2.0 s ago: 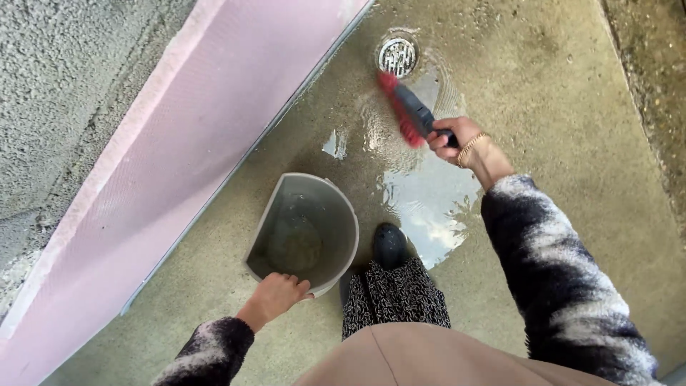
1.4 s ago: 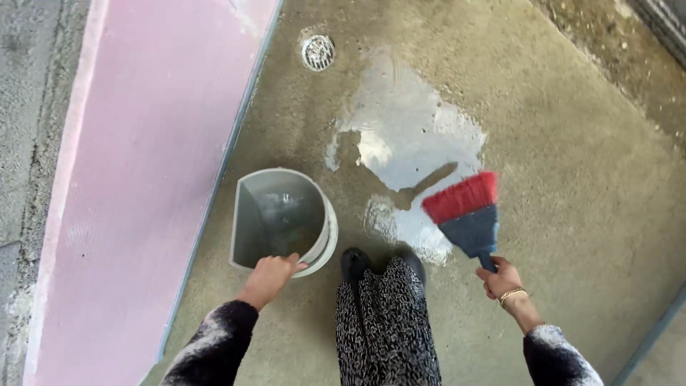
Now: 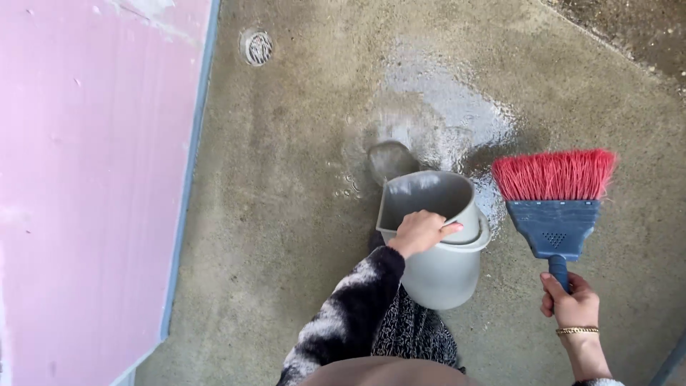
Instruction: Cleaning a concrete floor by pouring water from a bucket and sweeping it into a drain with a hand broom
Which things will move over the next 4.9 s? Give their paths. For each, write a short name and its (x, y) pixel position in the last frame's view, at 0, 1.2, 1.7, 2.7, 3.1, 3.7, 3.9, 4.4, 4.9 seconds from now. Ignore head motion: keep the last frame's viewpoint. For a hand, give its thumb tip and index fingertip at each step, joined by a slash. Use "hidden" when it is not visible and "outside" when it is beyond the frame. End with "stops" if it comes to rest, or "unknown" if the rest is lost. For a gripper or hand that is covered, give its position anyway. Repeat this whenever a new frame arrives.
gray plastic bucket: (433, 234) (627, 136) outside outside outside (547, 42) (534, 67) (461, 57) outside
hand broom with red bristles: (554, 209) outside outside outside outside outside outside outside outside
left hand: (461, 228)/(434, 237) outside/(638, 163) outside outside outside/(616, 17) (643, 25)/(625, 58) (626, 49)/(613, 79) (524, 40)/(518, 66) outside
right hand: (544, 273)/(551, 284) outside outside outside outside outside outside outside outside

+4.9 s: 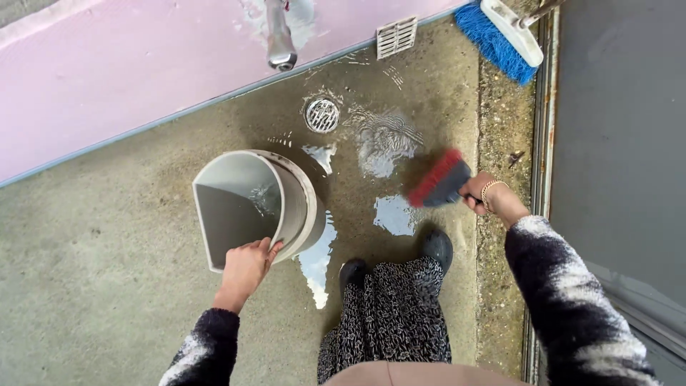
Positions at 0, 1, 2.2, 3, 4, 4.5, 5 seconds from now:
gray plastic bucket: (257, 211) (318, 171) (343, 139) (332, 133) (325, 141) stops
hand broom with red bristles: (442, 181) (465, 103) outside (486, 14) (436, 50) (530, 164) (490, 93)
white square drain grate: (397, 38) (397, 38) (397, 38) (397, 38) outside (515, 50) outside
long-handled broom with blue bristles: (501, 39) (501, 39) (526, 23) outside stops
left hand: (280, 247)/(265, 253) (332, 201)/(315, 215) (374, 165)/(358, 178) (365, 160)/(352, 176) (363, 168)/(349, 180) (358, 173)/(342, 185) (360, 179)/(339, 187)
right hand: (461, 193)/(464, 194) (511, 103)/(512, 93) outside outside outside (521, 74)/(531, 78) (527, 49)/(526, 44)

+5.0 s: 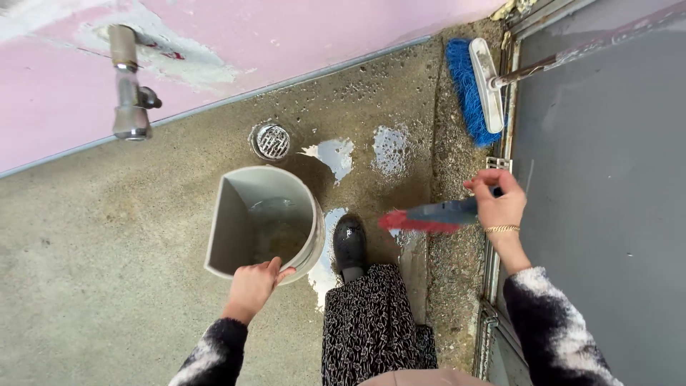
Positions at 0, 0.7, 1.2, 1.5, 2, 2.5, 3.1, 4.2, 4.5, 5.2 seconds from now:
gray plastic bucket: (265, 224) (306, 209) (315, 202) (313, 197) (298, 171) (285, 153) (309, 137) (298, 156) (293, 154) (279, 170)
hand broom with red bristles: (434, 216) (422, 207) (399, 209) (384, 149) (380, 177) (383, 137) (398, 101) (372, 60) (320, 34) (267, 29)
left hand: (293, 274)/(271, 276) (329, 240)/(304, 231) (343, 232)/(322, 219) (340, 232)/(320, 216) (346, 214)/(327, 193) (341, 199)/(325, 176) (344, 184)/(331, 164) (350, 171)/(325, 166) (343, 176)/(321, 177) (326, 183)/(308, 189)
right hand: (478, 181)/(477, 177) (429, 244)/(436, 239) (401, 243)/(401, 244) (384, 170)/(379, 175) (399, 184)/(395, 195) (399, 145)/(395, 157) (408, 111)/(408, 118) (389, 61)/(395, 66) (337, 65)/(345, 69) (284, 68)/(298, 69)

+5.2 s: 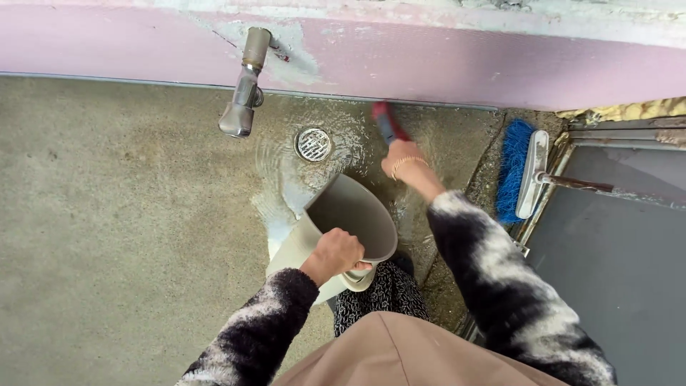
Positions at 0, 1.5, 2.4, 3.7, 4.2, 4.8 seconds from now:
gray plastic bucket: (332, 234) (321, 234) (264, 234) (254, 237) (249, 249) (252, 258)
hand broom with red bristles: (389, 124) (427, 173) (451, 156) (433, 202) (382, 155) (355, 145)
left hand: (370, 271)/(348, 261) (342, 279)/(324, 270) (287, 278)/(268, 275) (275, 282)/(259, 276) (271, 292)/(255, 287) (280, 289)/(263, 288)
right hand: (386, 165)/(394, 166) (442, 197)/(438, 201) (457, 183)/(454, 182) (435, 228)/(430, 240) (393, 184)/(393, 183) (367, 162)/(368, 167)

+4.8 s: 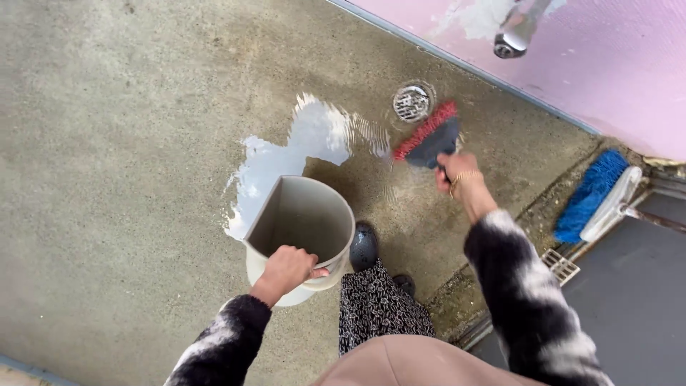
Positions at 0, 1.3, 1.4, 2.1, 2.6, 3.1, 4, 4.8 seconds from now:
gray plastic bucket: (299, 236) (212, 231) (204, 235) (185, 256) (210, 240) (208, 265) (220, 181) (228, 183)
hand broom with red bristles: (430, 138) (318, 165) (291, 155) (321, 77) (296, 141) (321, 148) (524, 138) (431, 121)
left hand: (327, 273)/(305, 269) (276, 241)/(267, 231) (270, 244)/(264, 234) (247, 257)/(238, 250) (264, 254)/(252, 247) (261, 275)/(251, 267) (264, 207)/(250, 206) (284, 205)/(272, 207)
right hand: (439, 159)/(438, 164) (321, 224)/(339, 214) (305, 212)/(321, 203) (358, 114)/(356, 109) (324, 186)/(318, 170) (358, 163)/(351, 160) (513, 170)/(511, 171) (426, 155)/(422, 160)

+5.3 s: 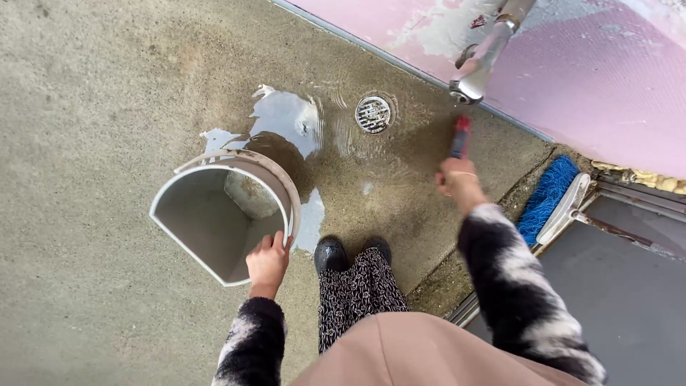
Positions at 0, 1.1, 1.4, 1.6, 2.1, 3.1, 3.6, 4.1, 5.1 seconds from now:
gray plastic bucket: (227, 217) (229, 215) (229, 214) (226, 217) (189, 256) (145, 363) (169, 338) (92, 291) (1, 224)
hand broom with red bristles: (460, 140) (384, 145) (336, 223) (360, 159) (304, 252) (181, 213) (190, 157) (170, 88) outside
left hand: (290, 239)/(279, 244) (291, 235)/(283, 243) (288, 235)/(283, 242) (286, 239)/(282, 242) (244, 281)/(238, 283) (180, 378)/(172, 375) (205, 358)/(187, 362) (129, 310)/(123, 314) (29, 247)/(29, 245)
right hand: (444, 169)/(444, 168) (402, 177)/(405, 179) (370, 225)/(371, 217) (394, 162)/(399, 153) (337, 285)/(338, 266) (206, 238)/(214, 237) (221, 150)/(232, 151) (200, 120)/(218, 108) outside

